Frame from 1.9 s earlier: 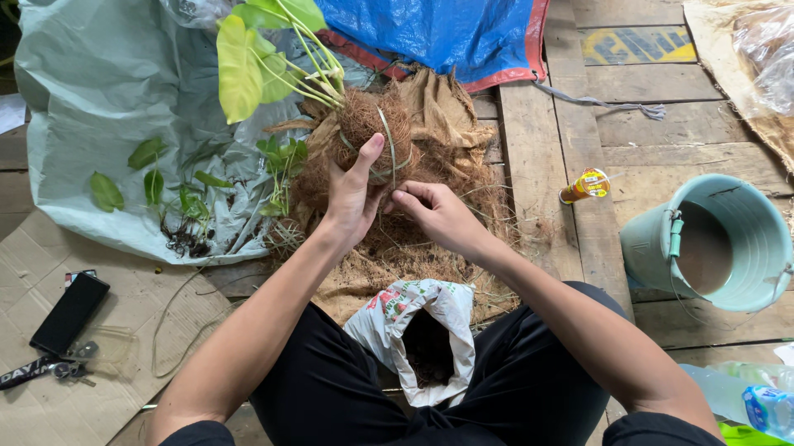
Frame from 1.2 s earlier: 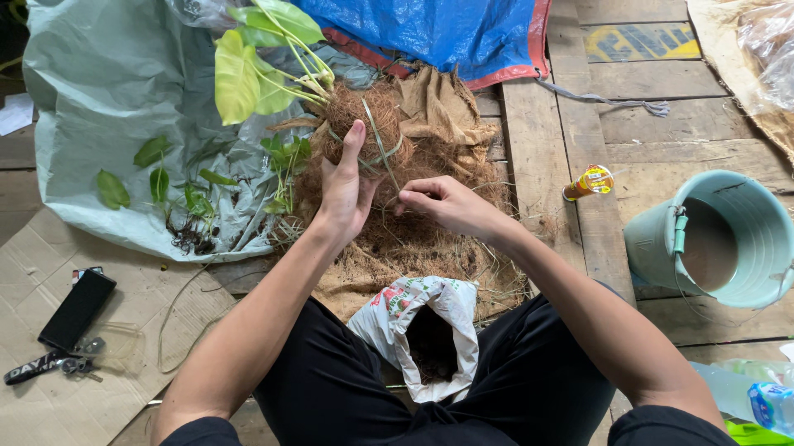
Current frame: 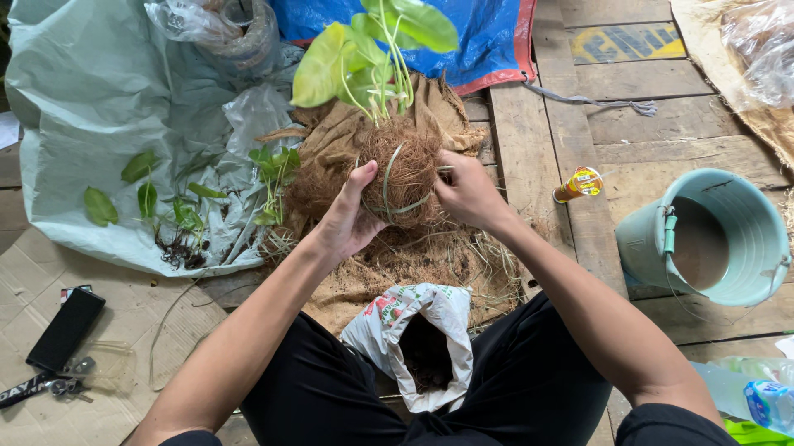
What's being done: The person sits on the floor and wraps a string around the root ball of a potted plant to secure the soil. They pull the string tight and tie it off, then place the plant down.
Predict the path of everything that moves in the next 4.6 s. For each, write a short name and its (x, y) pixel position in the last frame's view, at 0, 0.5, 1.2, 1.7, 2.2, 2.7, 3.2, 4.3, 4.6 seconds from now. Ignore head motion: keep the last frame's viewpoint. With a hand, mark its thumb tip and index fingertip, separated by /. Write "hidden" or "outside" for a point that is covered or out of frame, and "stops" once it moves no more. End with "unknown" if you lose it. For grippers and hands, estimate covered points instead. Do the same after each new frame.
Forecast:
leafy plant with coir-wrapped root ball: (399, 171) (399, 168) (388, 160) (414, 153) (392, 181) (395, 180) (389, 177) (397, 134) (374, 148)
pale green string: (407, 198) (404, 192) (406, 160) (412, 158) (393, 189) (397, 194) (399, 185) (412, 162) (393, 175)
left hand: (372, 165)/(400, 168) (383, 166)/(397, 171) (398, 165)/(371, 152) (378, 176)/(366, 139) (368, 150)/(411, 161) (379, 166)/(383, 166) (388, 159)/(354, 155) (363, 143)/(361, 132) (359, 143)/(387, 146)
right hand: (435, 175)/(433, 175) (441, 156)/(445, 157) (413, 174)/(419, 167) (433, 150)/(441, 171) (411, 187)/(419, 181) (440, 174)/(437, 167) (424, 174)/(424, 165) (423, 159)/(418, 169) (407, 176)/(399, 174)

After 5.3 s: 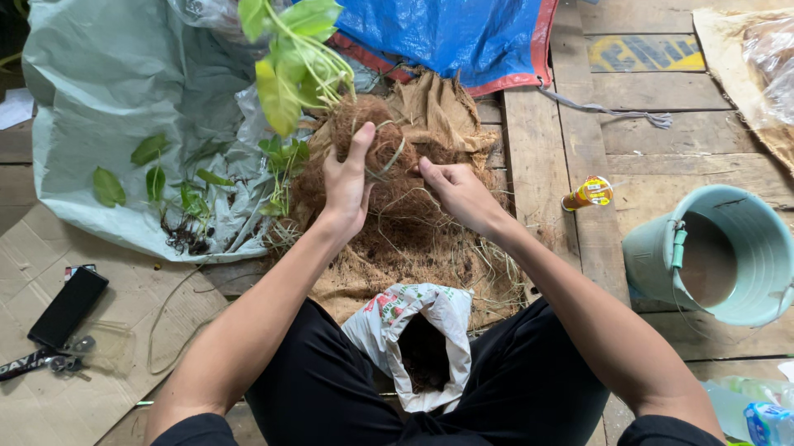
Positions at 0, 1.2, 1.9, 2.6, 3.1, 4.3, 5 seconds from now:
leafy plant with coir-wrapped root ball: (370, 139) (402, 189) (408, 194) (403, 179) (399, 182) (381, 142) (388, 142)
pale green string: (392, 164) (403, 197) (410, 201) (406, 183) (408, 183) (392, 155) (402, 153)
left hand: (368, 128)/(369, 124) (387, 146)/(430, 166) (398, 157)/(425, 181) (384, 146)/(406, 159) (372, 151)/(379, 150) (344, 123)/(361, 121) (346, 130)/(376, 127)
right hand: (423, 161)/(427, 193) (432, 172)/(458, 198) (456, 164)/(454, 148) (441, 153)/(443, 148) (427, 158)/(436, 155) (410, 173)/(402, 182) (402, 176)/(392, 171)

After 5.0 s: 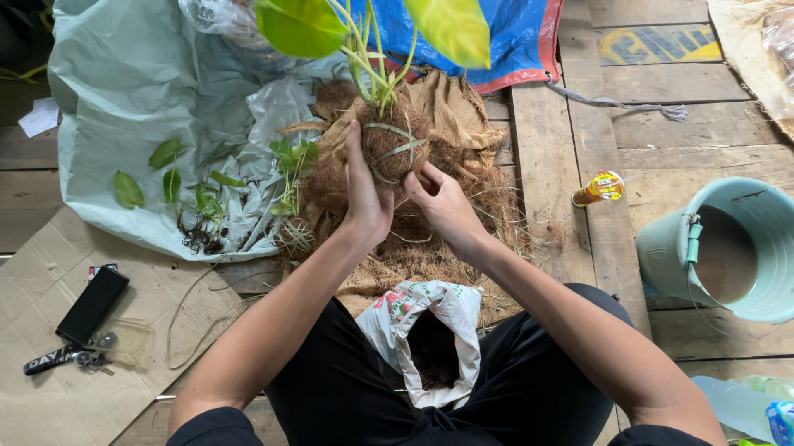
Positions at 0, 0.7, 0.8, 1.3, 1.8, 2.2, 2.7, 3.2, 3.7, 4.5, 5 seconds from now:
leafy plant with coir-wrapped root ball: (393, 140) (375, 137) (366, 130) (374, 137) (407, 140) (395, 148) (390, 159) (400, 161) (407, 178) (423, 194) (430, 205)
pale green string: (407, 151) (395, 136) (390, 132) (393, 144) (407, 164) (398, 167) (399, 177) (403, 176) (411, 178) (432, 188) (431, 203)
left hand: (351, 129)/(382, 126) (375, 139)/(381, 125) (363, 129)/(371, 119) (344, 124)/(376, 130) (348, 145)/(391, 130) (359, 132)/(409, 135) (363, 132)/(403, 141) (378, 137)/(405, 142) (399, 167)/(409, 165) (423, 217)/(414, 162) (411, 182)/(429, 172)
right hand: (407, 174)/(398, 169) (437, 151)/(420, 162) (434, 153)/(422, 170) (406, 177)/(408, 193) (427, 186)/(423, 192) (424, 190)/(424, 136) (442, 194)/(443, 184) (441, 202)/(437, 190) (446, 193)/(449, 182) (459, 172)/(456, 164) (454, 176)/(457, 165)

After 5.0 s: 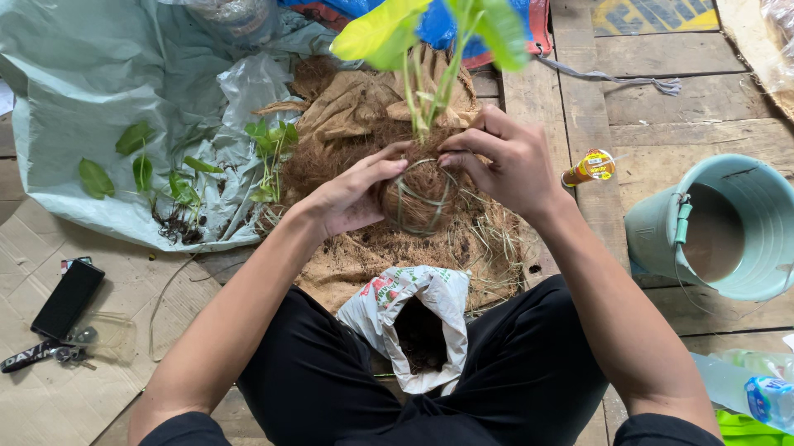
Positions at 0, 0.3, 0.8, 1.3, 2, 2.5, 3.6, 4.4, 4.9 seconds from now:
leafy plant with coir-wrapped root ball: (421, 188) (409, 200) (408, 177) (418, 169) (403, 152) (407, 137) (379, 157) (372, 149) (388, 128)
pale green string: (422, 186) (411, 194) (414, 181) (427, 167) (414, 162) (403, 137) (390, 158) (378, 158) (385, 132)
left hand: (400, 164)/(420, 152) (401, 174)/(416, 187) (412, 167)/(409, 149) (413, 170)/(404, 140) (420, 148)/(390, 127) (352, 121)/(371, 111) (343, 116)/(392, 124) (335, 120)/(372, 122) (348, 121)/(365, 108)
right hand: (446, 157)/(449, 146) (441, 163)/(444, 150) (429, 148)/(441, 143) (441, 132)/(452, 128) (432, 140)/(435, 133) (436, 160)/(446, 130) (444, 130)/(445, 120) (418, 142)/(416, 130) (382, 168)/(406, 133)

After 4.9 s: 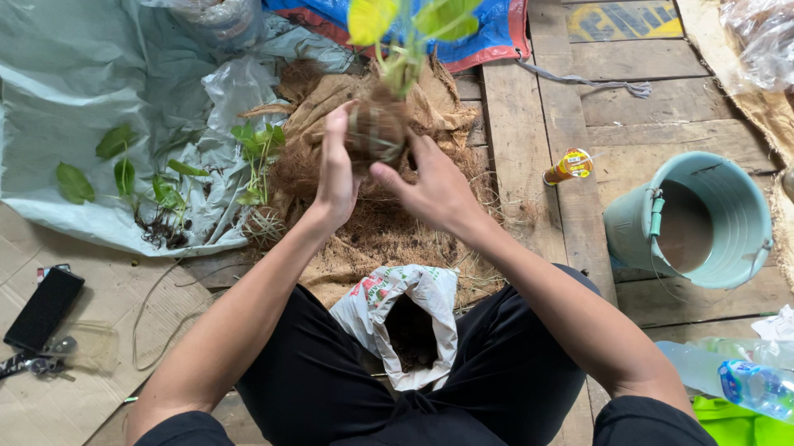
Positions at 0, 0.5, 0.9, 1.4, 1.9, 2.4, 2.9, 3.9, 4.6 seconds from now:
leafy plant with coir-wrapped root ball: (377, 130) (389, 126) (373, 150) (368, 143) (378, 137) (410, 124) (391, 140) (406, 123) (377, 145)
pale green string: (375, 134) (385, 126) (373, 152) (373, 146) (380, 137) (412, 122) (391, 134) (407, 129) (385, 150)
left hand: (337, 123)/(354, 111) (326, 107)/(380, 107) (338, 124)/(385, 132) (333, 120)/(367, 125) (340, 120)/(349, 118) (379, 136)/(361, 102) (381, 135)/(392, 125) (412, 164)/(362, 89) (373, 129)/(360, 108)
right hand: (373, 169)/(396, 135) (403, 140)/(402, 133) (397, 173)/(415, 130) (422, 143)/(417, 139) (383, 174)/(409, 122) (428, 138)/(424, 138) (406, 161)/(418, 129) (426, 134)/(425, 161) (417, 160)/(410, 159)

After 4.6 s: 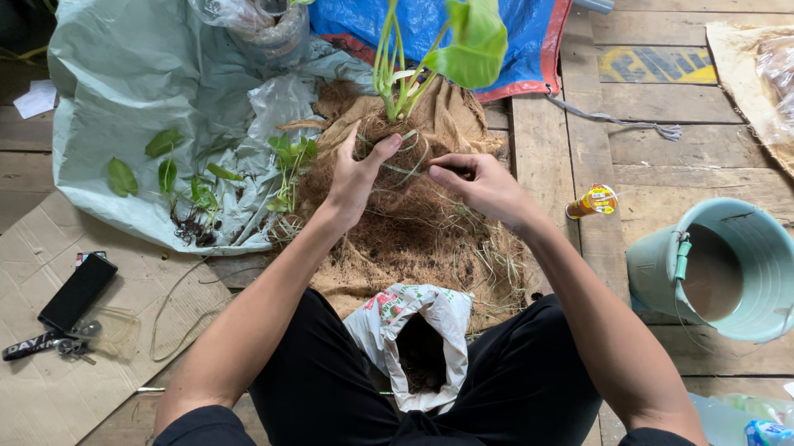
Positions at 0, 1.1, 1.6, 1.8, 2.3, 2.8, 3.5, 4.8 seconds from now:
leafy plant with coir-wrapped root ball: (397, 156) (404, 175) (399, 163) (402, 159) (422, 145) (396, 156) (382, 140) (379, 122)
pale green string: (404, 161) (399, 182) (399, 166) (404, 161) (415, 145) (396, 156) (389, 140) (384, 121)
left hand: (395, 140)/(385, 121) (386, 140)/(407, 158) (386, 132)/(393, 130) (396, 139)/(389, 133) (375, 121)/(390, 116) (370, 127)/(406, 137) (368, 121)/(346, 116) (388, 130)/(384, 130)
right hand: (433, 172)/(427, 172) (428, 184)/(442, 162) (446, 157)/(440, 156) (430, 162)/(432, 157) (426, 172)/(446, 131) (426, 183)/(435, 138) (415, 176)/(416, 150) (419, 161)/(412, 165)

